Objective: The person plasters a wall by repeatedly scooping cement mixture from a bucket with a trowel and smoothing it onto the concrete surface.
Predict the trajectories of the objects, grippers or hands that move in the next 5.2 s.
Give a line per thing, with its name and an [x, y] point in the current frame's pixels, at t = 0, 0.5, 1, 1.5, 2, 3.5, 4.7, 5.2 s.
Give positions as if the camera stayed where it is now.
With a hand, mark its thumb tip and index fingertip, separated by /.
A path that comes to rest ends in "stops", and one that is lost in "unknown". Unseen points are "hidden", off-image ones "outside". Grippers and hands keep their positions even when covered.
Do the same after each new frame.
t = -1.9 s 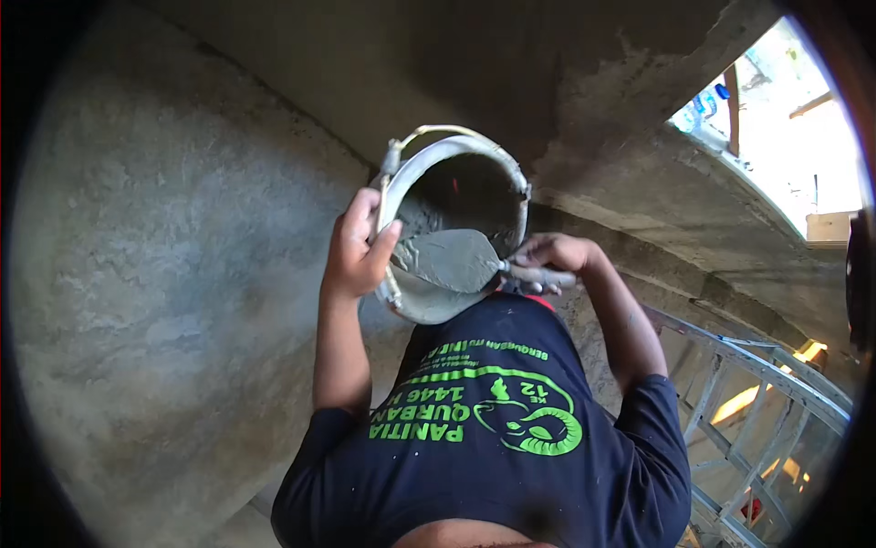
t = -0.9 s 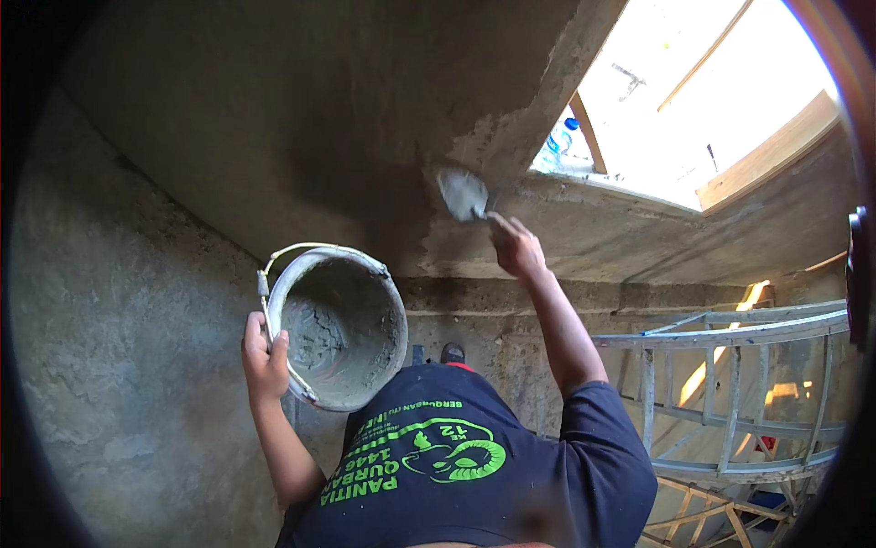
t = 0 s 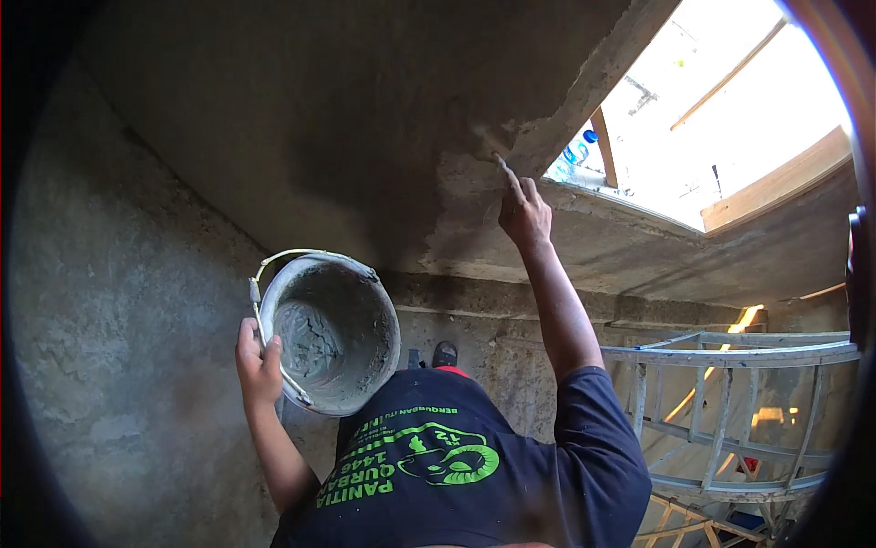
white plastic cement bucket: [328, 334] [327, 336] [325, 337] [327, 335] [327, 336] [322, 337] [337, 334] [346, 329]
pointed metal trowel: [495, 151] [502, 129] [467, 179] [461, 200] [462, 184] [471, 206] [462, 314] [431, 60]
right hand: [507, 200]/[505, 170] [519, 191]/[521, 162] [505, 221]/[495, 197] [494, 235]/[477, 206] [491, 219]/[473, 189] [502, 233]/[485, 212] [472, 347]/[474, 335] [464, 115]/[463, 71]

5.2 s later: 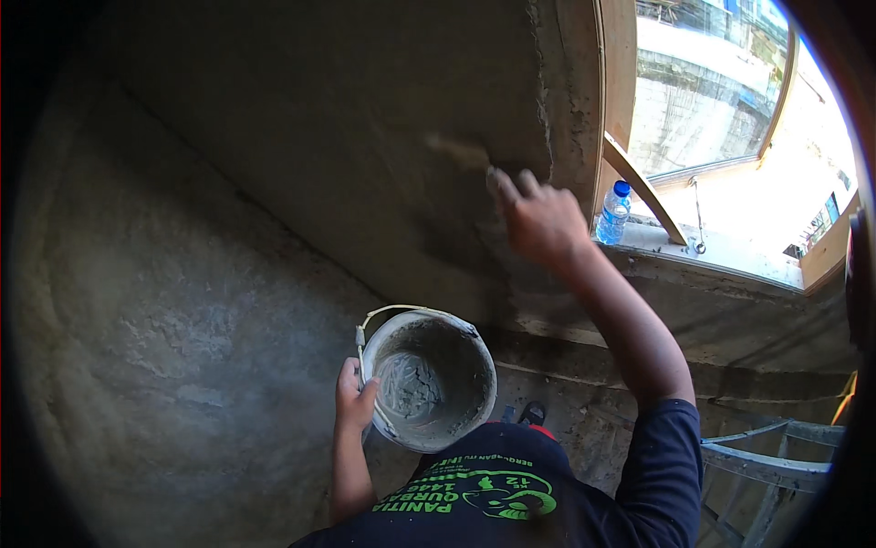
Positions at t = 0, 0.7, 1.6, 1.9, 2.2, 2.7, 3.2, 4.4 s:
white plastic cement bucket: [428, 379] [422, 381] [422, 376] [413, 377] [404, 384] [426, 380] [417, 377] [415, 385]
pointed metal trowel: [472, 160] [539, 376] [466, 398] [441, 387] [437, 386] [445, 395] [509, 311] [527, 244]
right hand: [512, 205]/[503, 164] [553, 408]/[555, 405] [515, 415]/[513, 388] [487, 384]/[494, 379] [460, 374]/[470, 362] [478, 385]/[492, 394] [543, 374]/[532, 354] [562, 290]/[547, 258]

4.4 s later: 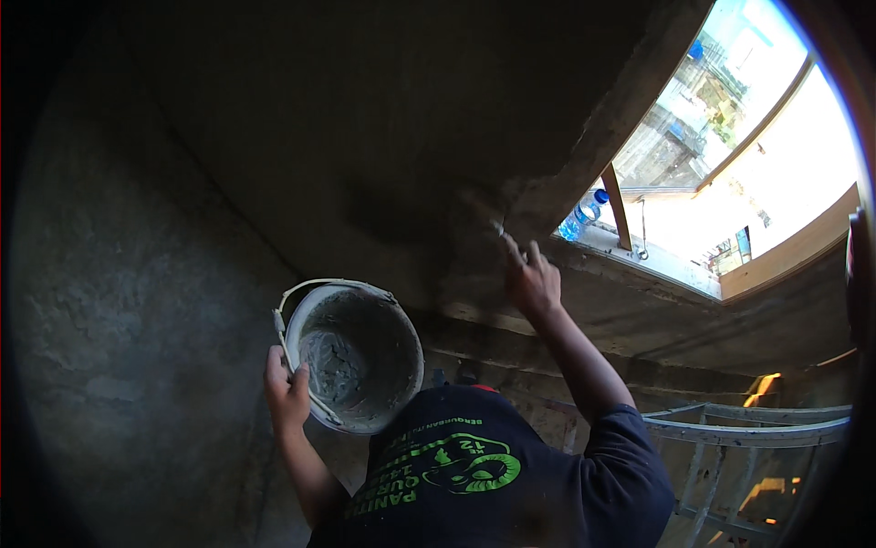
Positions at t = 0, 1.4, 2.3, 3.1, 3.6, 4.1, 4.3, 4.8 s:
white plastic cement bucket: [353, 358] [360, 348] [354, 349] [347, 352] [345, 358] [363, 343] stops
pointed metal trowel: [489, 218] [384, 377] [503, 193] [488, 223] [470, 294] [377, 368] [371, 375] [398, 373]
right hand: [515, 268]/[509, 234] [433, 359]/[424, 373] [512, 248]/[521, 217] [510, 278]/[508, 247] [496, 337]/[499, 310] [421, 360]/[415, 352] [406, 363]/[406, 358] [441, 358]/[437, 375]

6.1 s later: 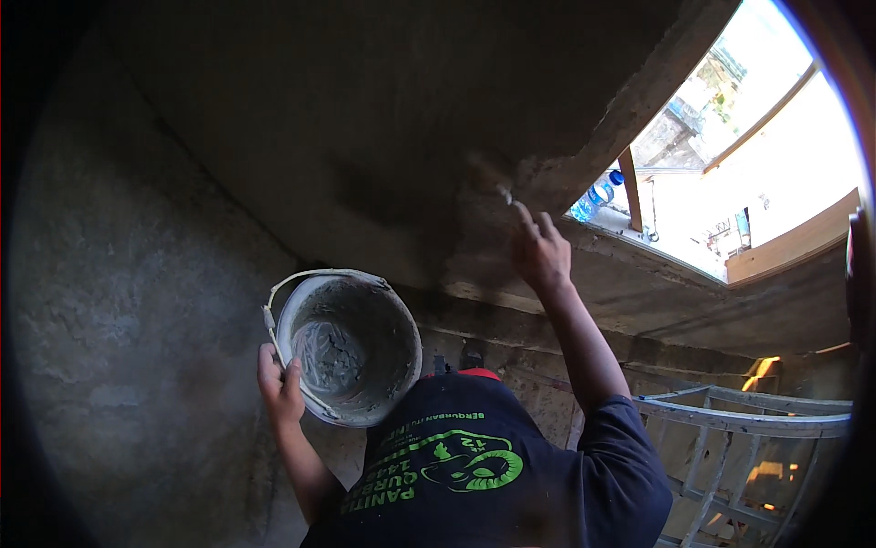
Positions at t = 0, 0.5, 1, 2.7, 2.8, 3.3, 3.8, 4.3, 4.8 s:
white plastic cement bucket: [348, 349] [348, 349] [349, 350] [380, 344] [378, 341] [357, 349] [360, 347] [356, 346] [351, 355]
pointed metal trowel: [495, 184] [511, 198] [508, 164] [385, 364] [407, 359] [508, 195] [531, 161] [515, 122] [461, 270]
left hand: [294, 361]/[285, 352] [295, 360]/[287, 349] [295, 361]/[286, 350] [341, 372]/[326, 363] [326, 368]/[311, 360] [301, 361]/[289, 351] [305, 359]/[293, 347] [304, 363]/[293, 350] [303, 370]/[289, 353]
right hand: [517, 238]/[516, 206] [534, 248]/[530, 220] [539, 238]/[538, 205] [420, 344]/[432, 357] [447, 342]/[446, 366] [539, 271]/[542, 240] [536, 228]/[546, 191] [534, 196]/[538, 154] [504, 316]/[504, 287]

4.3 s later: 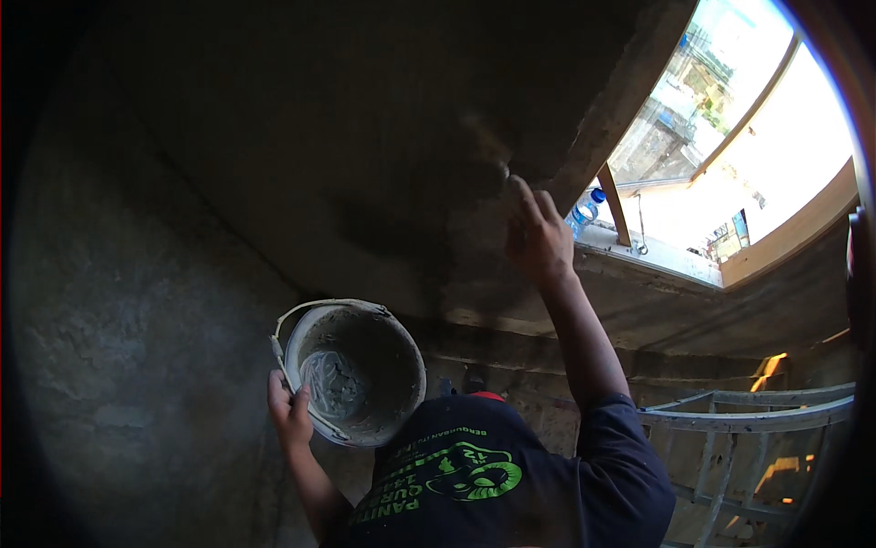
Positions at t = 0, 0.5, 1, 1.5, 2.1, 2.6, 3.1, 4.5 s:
white plastic cement bucket: [355, 374] [350, 382] [374, 365] [376, 370] [364, 368] [363, 367] [357, 369] [370, 365]
pointed metal trowel: [494, 153] [452, 298] [386, 385] [373, 395] [453, 335] [495, 179] [496, 211] [376, 360]
left hand: [305, 390]/[295, 377] [304, 396]/[291, 380] [333, 384]/[322, 377] [338, 398]/[322, 386] [315, 394]/[302, 384] [312, 381]/[301, 371] [310, 383]/[299, 374] [329, 389]/[316, 378]
right hand: [517, 223]/[517, 182] [496, 341]/[495, 313] [439, 374]/[432, 368] [412, 381]/[414, 383] [513, 361]/[492, 366] [519, 263]/[529, 228] [523, 279]/[524, 248] [412, 372]/[416, 384]

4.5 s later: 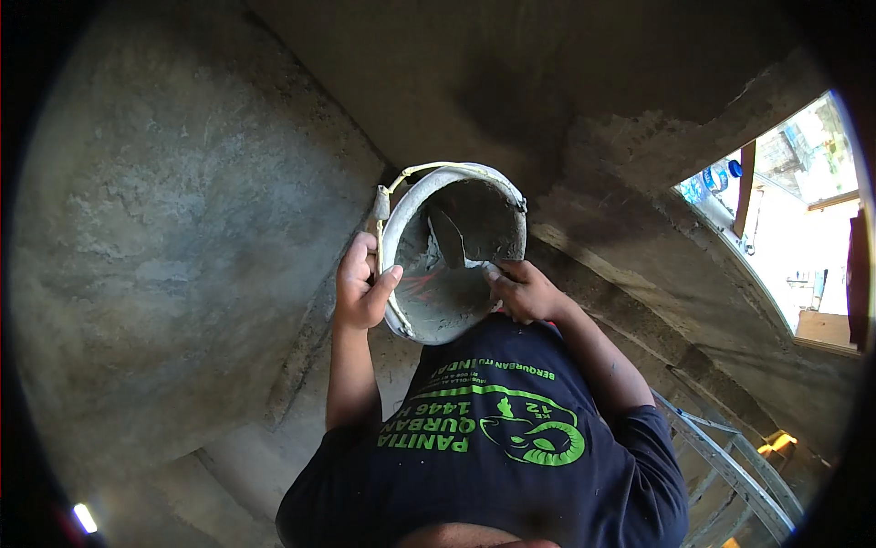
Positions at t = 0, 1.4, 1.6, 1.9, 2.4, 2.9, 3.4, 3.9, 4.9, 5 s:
white plastic cement bucket: [452, 253] [437, 259] [433, 261] [434, 261] [429, 265] [449, 253] [447, 256] [442, 251] stops
pointed metal trowel: [456, 249] [675, 98] [672, 150] [669, 82] [587, 207] [469, 257] [435, 254] [481, 275] [674, 166] [657, 180]
left hand: [397, 268]/[386, 253] [380, 261]/[368, 247] [378, 265]/[368, 250] [379, 263]/[366, 244] [376, 270]/[364, 254] [397, 262]/[385, 247] [400, 269]/[390, 254] [384, 262]/[372, 251] [379, 254]/[369, 240] [378, 258]/[368, 241]
right hand: [491, 274]/[490, 288] [665, 186]/[687, 152] [662, 216]/[682, 185] [670, 163]/[691, 130] [609, 260]/[615, 234] [507, 286]/[507, 285] [466, 275]/[475, 294] [528, 280]/[518, 298] [660, 230]/[680, 202] [650, 251]/[670, 224]

